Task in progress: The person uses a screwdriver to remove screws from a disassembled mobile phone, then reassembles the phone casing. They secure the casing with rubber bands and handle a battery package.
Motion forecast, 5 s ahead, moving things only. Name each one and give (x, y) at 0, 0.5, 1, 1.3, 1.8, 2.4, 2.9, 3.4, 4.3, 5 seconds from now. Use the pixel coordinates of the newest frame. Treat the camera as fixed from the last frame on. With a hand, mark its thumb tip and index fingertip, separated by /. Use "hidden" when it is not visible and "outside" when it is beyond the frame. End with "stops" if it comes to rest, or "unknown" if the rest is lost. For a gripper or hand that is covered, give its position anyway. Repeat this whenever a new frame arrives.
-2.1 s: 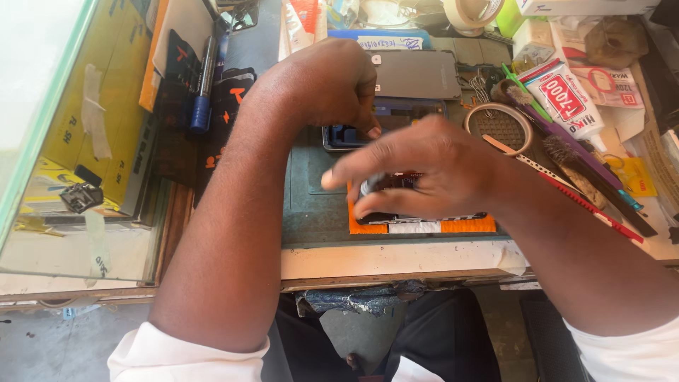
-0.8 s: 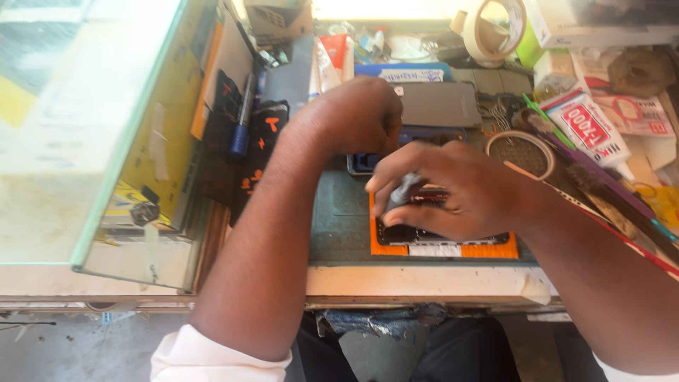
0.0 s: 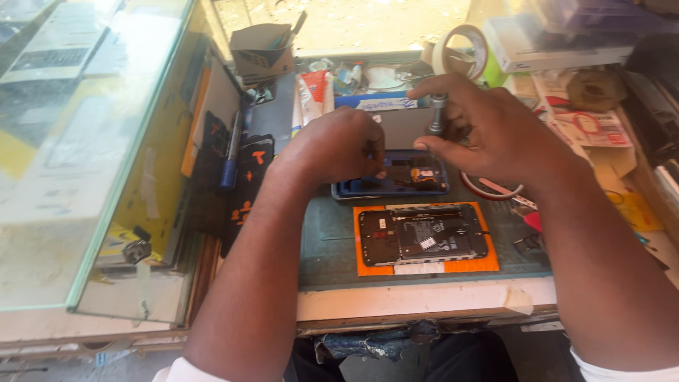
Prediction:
silver precision screwdriver: (436, 121) (420, 141) (424, 131) (429, 125) (430, 121) (432, 118) (432, 120) (393, 182) (394, 200) (397, 207)
left hand: (377, 173)/(374, 162) (374, 175)/(374, 163) (390, 180)/(398, 162) (393, 178)/(399, 165) (394, 174)/(401, 165) (396, 176)/(399, 162) (382, 171)/(383, 162) (364, 154)/(370, 150) (374, 164)/(373, 155) (375, 167)/(374, 154)
right hand: (419, 149)/(417, 96) (407, 161)/(402, 124) (412, 153)/(411, 111) (416, 143)/(418, 98) (416, 139)/(421, 93) (417, 138)/(423, 93) (417, 137)/(422, 89) (387, 208)/(360, 154) (390, 229)/(359, 182) (393, 230)/(377, 204)

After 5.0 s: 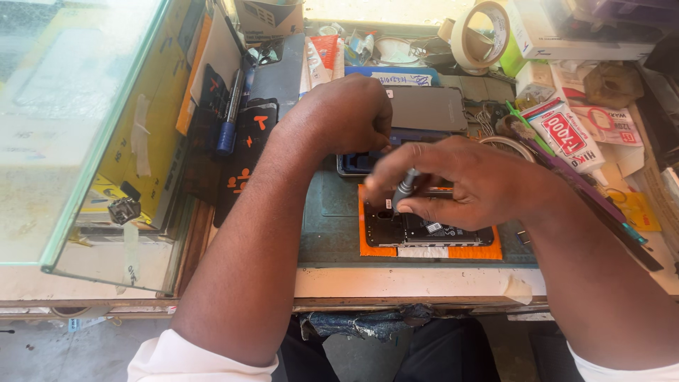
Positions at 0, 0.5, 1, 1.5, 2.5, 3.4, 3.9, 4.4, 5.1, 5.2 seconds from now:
silver precision screwdriver: (404, 189) (405, 194) (403, 192) (402, 187) (462, 85) (480, 69) (473, 81) (404, 162) (395, 178) (395, 177)
left hand: (379, 148)/(378, 134) (380, 148)/(376, 138) (378, 148)/(375, 137) (377, 144)/(376, 135) (404, 141)/(403, 132) (415, 117)/(412, 117) (423, 132)/(412, 130) (400, 37)/(412, 94) (411, 39)/(405, 85) (412, 43)/(400, 83)
right hand: (397, 213)/(384, 184) (411, 221)/(390, 187) (394, 220)/(383, 193) (396, 216)/(389, 185) (438, 94)/(466, 53) (457, 79)/(496, 27) (447, 92)/(487, 38) (389, 181)/(397, 147) (381, 210)/(374, 161) (385, 196)/(374, 165)

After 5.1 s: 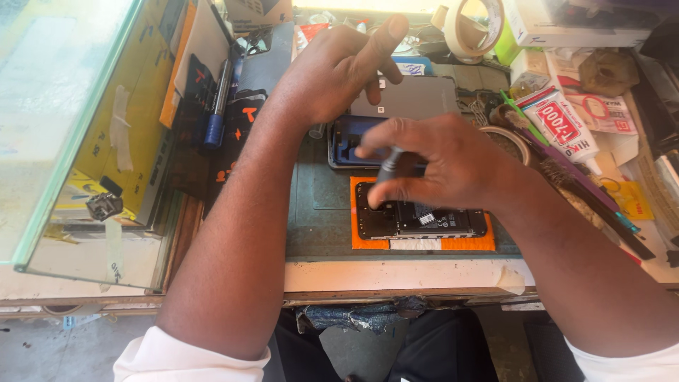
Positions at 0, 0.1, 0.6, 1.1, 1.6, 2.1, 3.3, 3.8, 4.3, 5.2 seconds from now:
silver precision screwdriver: (388, 170) (387, 169) (388, 168) (387, 169) (471, 96) (478, 101) hidden hidden hidden hidden
left hand: (402, 27)/(398, 75) (404, 30)/(392, 73) (406, 47)/(376, 81) (399, 71)/(367, 81) (375, 104)/(373, 92) (372, 117)/(372, 106) (368, 165)/(369, 149) (367, 171)/(372, 153) (367, 174)/(383, 158) (371, 172)/(396, 158)
right hand: (375, 202)/(366, 153) (377, 188)/(366, 157) (383, 190)/(367, 153) (383, 189)/(359, 154) (464, 114)/(457, 96) (470, 119)/(467, 84) (409, 163)/(403, 157) (411, 165)/(409, 156) (412, 167)/(411, 158) (416, 162)/(412, 154)

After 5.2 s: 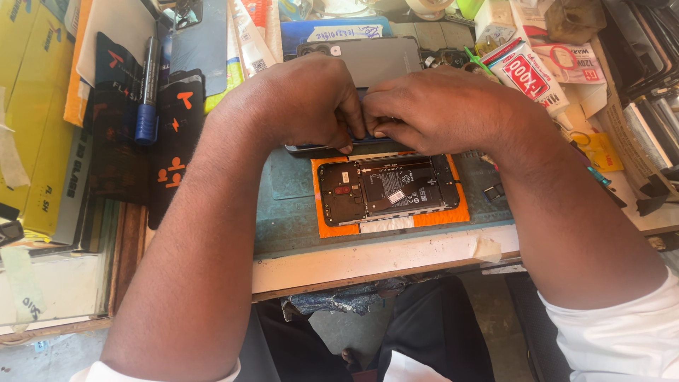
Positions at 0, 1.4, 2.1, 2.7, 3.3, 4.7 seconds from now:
blue phone back casing: (356, 122) (358, 122) (359, 112) (360, 111) (369, 102) (340, 45)
left hand: (338, 149)/(363, 132) (346, 148)/(363, 130) (341, 132)/(362, 116) (344, 136)/(363, 119) (357, 130)/(372, 117) (340, 64)/(346, 40)
right hand: (385, 133)/(381, 125) (400, 137)/(383, 134) (403, 138)/(384, 125) (408, 137)/(390, 123) (408, 124)/(408, 98) (663, 59)/(670, 54)

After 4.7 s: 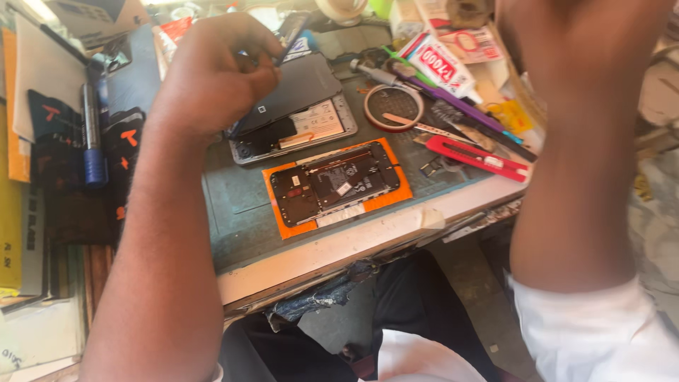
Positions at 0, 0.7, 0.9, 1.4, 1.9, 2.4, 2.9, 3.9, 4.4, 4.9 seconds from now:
blue phone back casing: (271, 62) (286, 52) (289, 56) (291, 63) (299, 63) (321, 61) (319, 73) stops
small strip of masking tape: (432, 219) (430, 218) (433, 219) (459, 159) (338, 51) (344, 43) (345, 56) stops
left hand: (275, 78)/(276, 56) (289, 54)/(286, 37) (290, 57)/(288, 38) (289, 62)/(289, 46) (300, 62)/(301, 46) (330, 85)/(330, 65) (335, 94)/(333, 72) stops
right hand: (536, 32)/(540, 28) (447, 213)/(418, 207) (446, 213)/(425, 208) (470, 145)/(461, 144) (341, 41)/(345, 31) (342, 66)/(350, 47) (342, 82)/(353, 59) (346, 82)/(357, 62) (347, 86)/(352, 60) (344, 81)/(357, 39)

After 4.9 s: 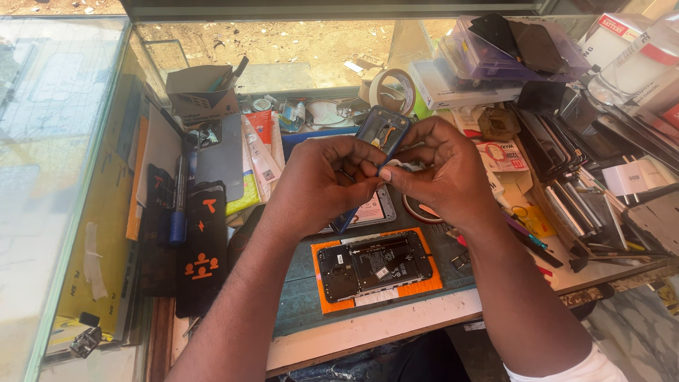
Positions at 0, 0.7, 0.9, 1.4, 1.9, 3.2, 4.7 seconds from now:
blue phone back casing: (369, 167) (371, 167) (370, 169) (367, 169) (368, 168) (367, 172) (356, 182)
small strip of masking tape: (393, 163) (387, 170) (386, 169) (385, 165) (385, 163) (379, 169) (372, 167)
left hand: (382, 183)/(382, 164) (380, 189)/(383, 169) (379, 188)/(383, 168) (380, 186)/(383, 168) (379, 182)/(382, 166) (370, 186)/(376, 168) (356, 189)/(368, 169)
right hand: (387, 173)/(402, 141) (394, 165)/(395, 121) (398, 159)/(394, 120) (384, 170)/(389, 107) (383, 170)/(391, 108) (382, 162)/(389, 110) (367, 179)/(383, 110)

